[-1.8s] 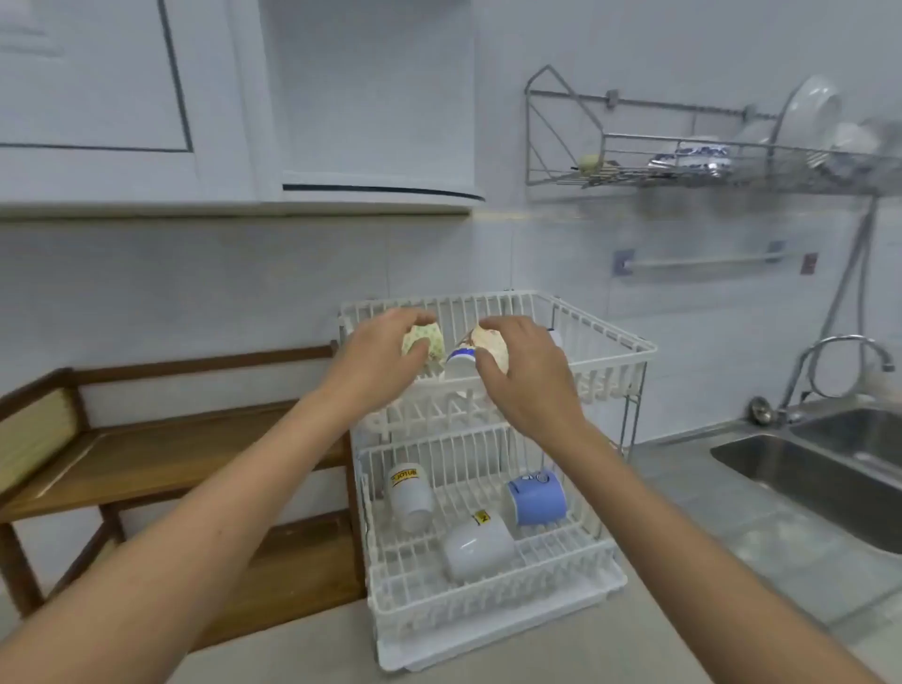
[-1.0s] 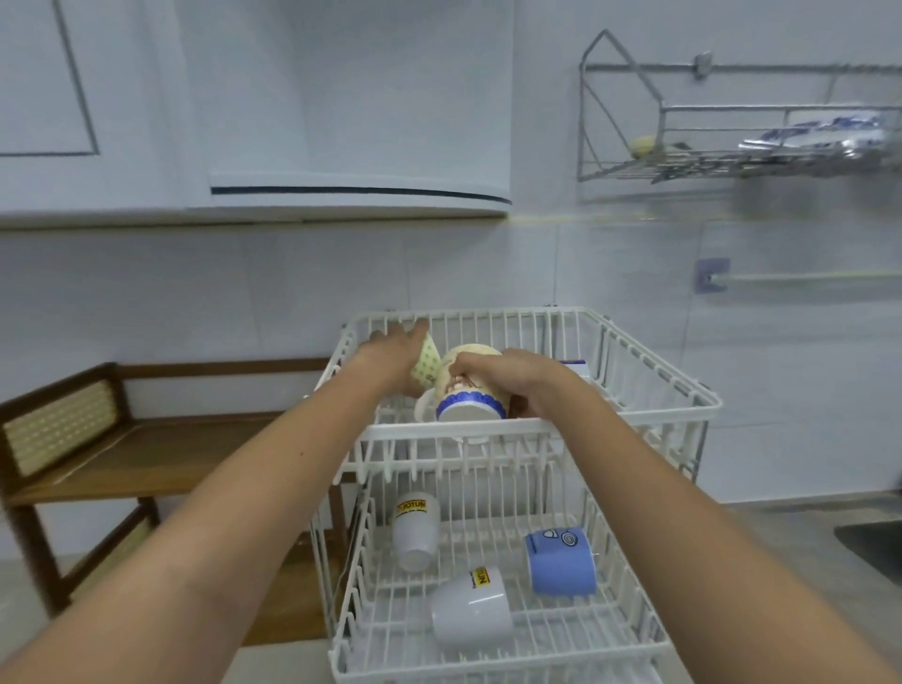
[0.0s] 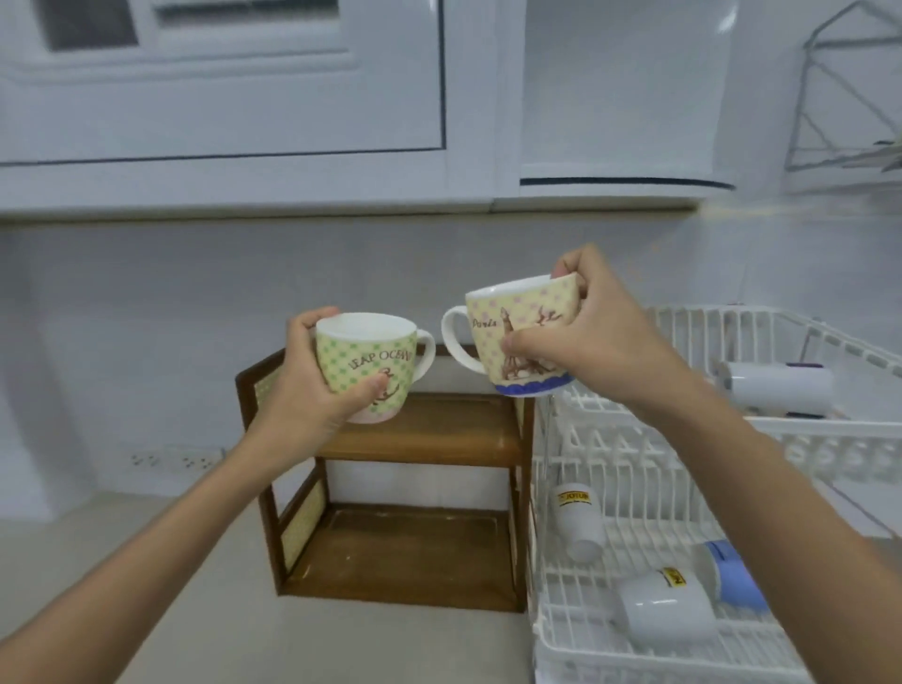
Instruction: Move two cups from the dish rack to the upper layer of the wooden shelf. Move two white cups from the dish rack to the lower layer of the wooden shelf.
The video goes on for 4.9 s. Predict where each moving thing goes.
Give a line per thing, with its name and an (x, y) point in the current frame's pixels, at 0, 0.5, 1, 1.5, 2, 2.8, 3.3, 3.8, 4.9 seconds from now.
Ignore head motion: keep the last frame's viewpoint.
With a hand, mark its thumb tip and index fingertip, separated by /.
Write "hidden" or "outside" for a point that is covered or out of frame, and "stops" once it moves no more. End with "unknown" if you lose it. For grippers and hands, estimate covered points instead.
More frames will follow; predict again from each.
green patterned mug: (369, 365) (309, 393) (326, 393) (323, 405) (328, 401) stops
cream Eiffel Tower mug: (523, 336) (401, 390) (391, 395) stops
slim white mug with blue logo: (777, 388) (777, 388) (777, 388) (777, 388) (777, 388) (777, 388) (777, 388) (777, 388) (742, 370)
left hand: (390, 381)/(339, 311) (325, 407)/(279, 363) (338, 403)/(307, 365) (336, 392)/(346, 360) (353, 376)/(349, 353) (344, 385)/(344, 363) (382, 357)/(388, 334) (621, 343)/(634, 330) (686, 613)/(681, 555)
right hand: (504, 343)/(553, 288) (377, 389)/(421, 357) (375, 408)/(406, 381) (371, 400)/(401, 355) (382, 401)/(404, 364) (372, 403)/(403, 370) (421, 341)/(440, 311) (726, 344)/(730, 344) (789, 404)/(784, 349)

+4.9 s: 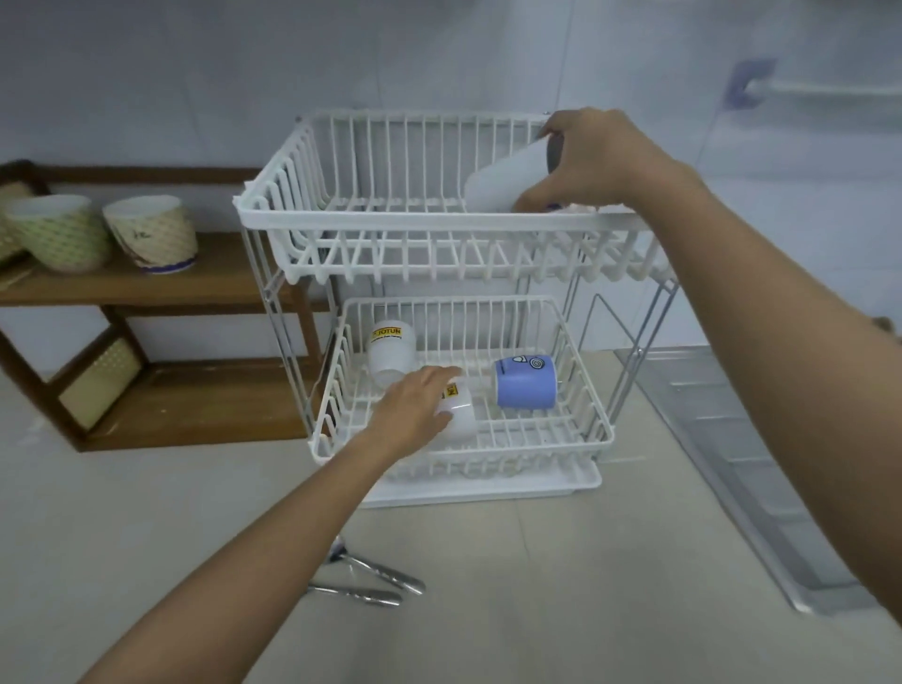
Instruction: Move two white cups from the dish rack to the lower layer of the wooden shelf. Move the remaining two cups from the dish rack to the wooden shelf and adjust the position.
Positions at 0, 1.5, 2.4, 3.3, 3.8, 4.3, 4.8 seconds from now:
white mug with yellow logo: (454, 410) (44, 458) (136, 383) (128, 389) stops
slim white mug with blue logo: (510, 179) (75, 371) (205, 392) (205, 383) stops
white mug with yellow logo: (390, 351) (390, 351) (390, 351) (390, 351) (390, 351) (399, 340) (427, 353)
left hand: (448, 417)/(455, 372) (62, 468)/outside (152, 388)/(104, 367) (201, 432)/(213, 413) (417, 370)/(412, 346) (422, 354)/(380, 316) (448, 366)/(403, 300)
right hand: (518, 207)/(538, 147) (41, 396)/(82, 306) (194, 404)/(209, 363) (285, 454)/(282, 434) (530, 363)/(566, 389) (515, 352)/(557, 383) (510, 346)/(560, 339)

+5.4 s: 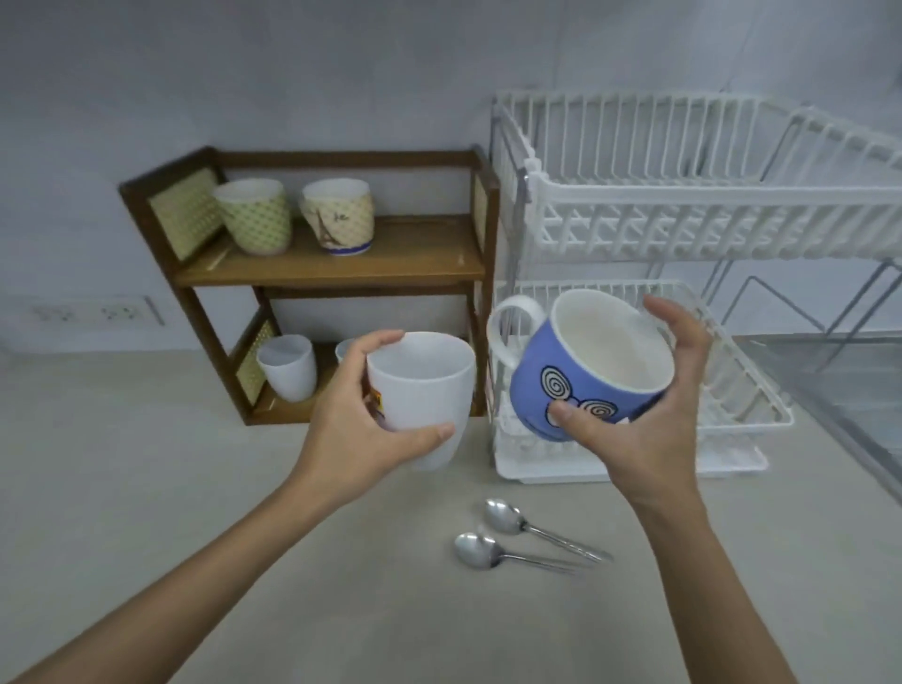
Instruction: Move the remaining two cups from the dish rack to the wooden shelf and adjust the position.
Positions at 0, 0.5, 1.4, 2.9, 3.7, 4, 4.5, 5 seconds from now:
green patterned mug: (255, 216) (255, 216) (255, 216) (255, 216) (259, 223) (262, 222) (253, 220) (235, 195)
white mug with yellow logo: (421, 396) (355, 362) (375, 343) (424, 366) stops
blue cartoon face mug: (589, 367) (398, 216) (387, 208) (387, 208) (387, 208) (387, 208) (387, 208) (408, 203)
left hand: (445, 430)/(397, 332) (380, 382)/(325, 319) (395, 357)/(347, 306) (398, 381)/(399, 339) (274, 203)/(270, 165) (293, 196)/(257, 184) (276, 202)/(271, 171) (371, 213)/(360, 168)
right hand: (537, 403)/(626, 300) (353, 224)/(425, 156) (408, 296)/(440, 259) (385, 473)/(424, 443) (299, 208)/(334, 185) (317, 215)/(329, 177) (328, 216)/(327, 170) (415, 215)/(413, 176)

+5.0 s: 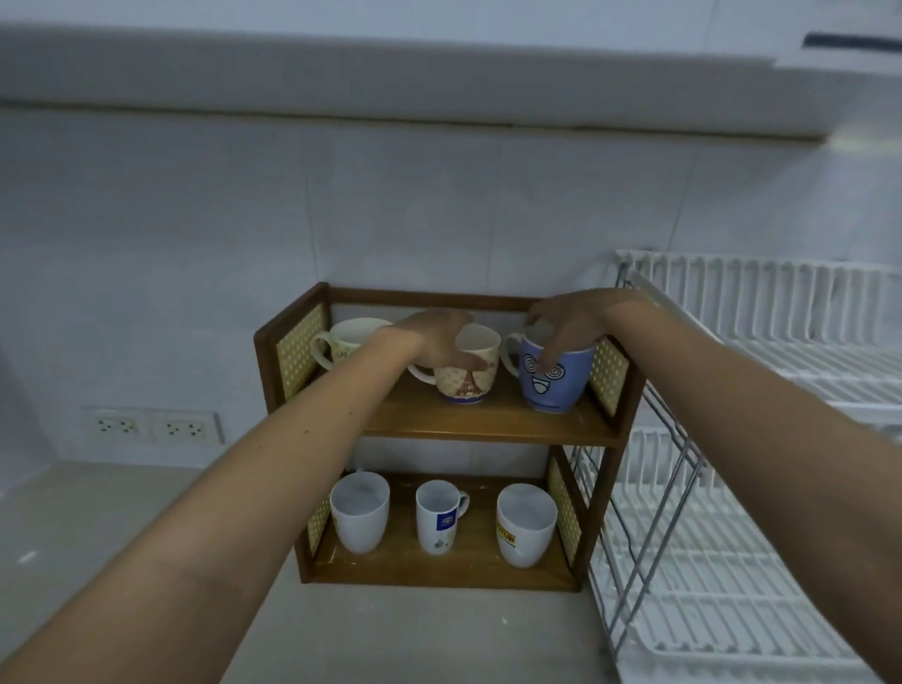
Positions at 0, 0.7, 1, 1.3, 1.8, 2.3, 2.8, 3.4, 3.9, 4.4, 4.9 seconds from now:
green patterned mug: (352, 340) (352, 340) (362, 364) (361, 364) (359, 354) stops
left hand: (489, 363)/(471, 312) (471, 354)/(452, 295) (393, 351)/(383, 305) (391, 351)/(384, 305) (361, 539)/(410, 503) (365, 522)/(377, 463) (375, 513)/(378, 459) (406, 506)/(399, 450) (458, 512)/(456, 478) (458, 516)/(459, 476) (460, 604)/(472, 562)
right hand: (539, 371)/(527, 324) (560, 372)/(518, 330) (451, 364)/(454, 312) (446, 367)/(454, 321) (433, 512)/(438, 493) (437, 517)/(414, 503) (442, 518)/(427, 483) (475, 510)/(473, 463) (519, 530)/(501, 486) (522, 523)/(497, 479) (509, 561)/(503, 527)

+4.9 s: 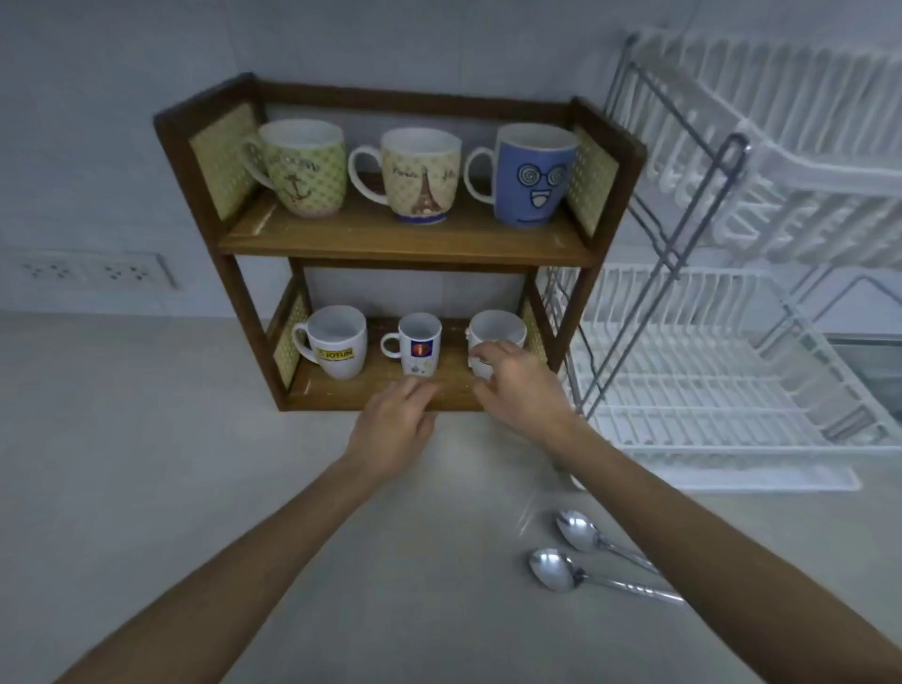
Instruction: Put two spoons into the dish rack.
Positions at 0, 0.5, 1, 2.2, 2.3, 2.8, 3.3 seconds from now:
metal spoon: (603, 543) (598, 541) (611, 555) (679, 378) (674, 380) (675, 383) (693, 384)
metal spoon: (598, 580) (596, 575) (545, 574) (646, 386) (646, 389) (643, 389) (668, 391)
left hand: (429, 418)/(441, 384) (615, 623)/(616, 574) (584, 638)/(575, 630) (667, 397)/(652, 391) (664, 399)/(655, 395) (653, 390)/(635, 393) (655, 383)/(644, 377)
right hand: (476, 381)/(472, 353) (633, 552)/(628, 537) (653, 575)/(652, 570) (694, 388)/(697, 393) (686, 388)/(692, 396) (682, 389)/(690, 393) (713, 383)/(704, 378)

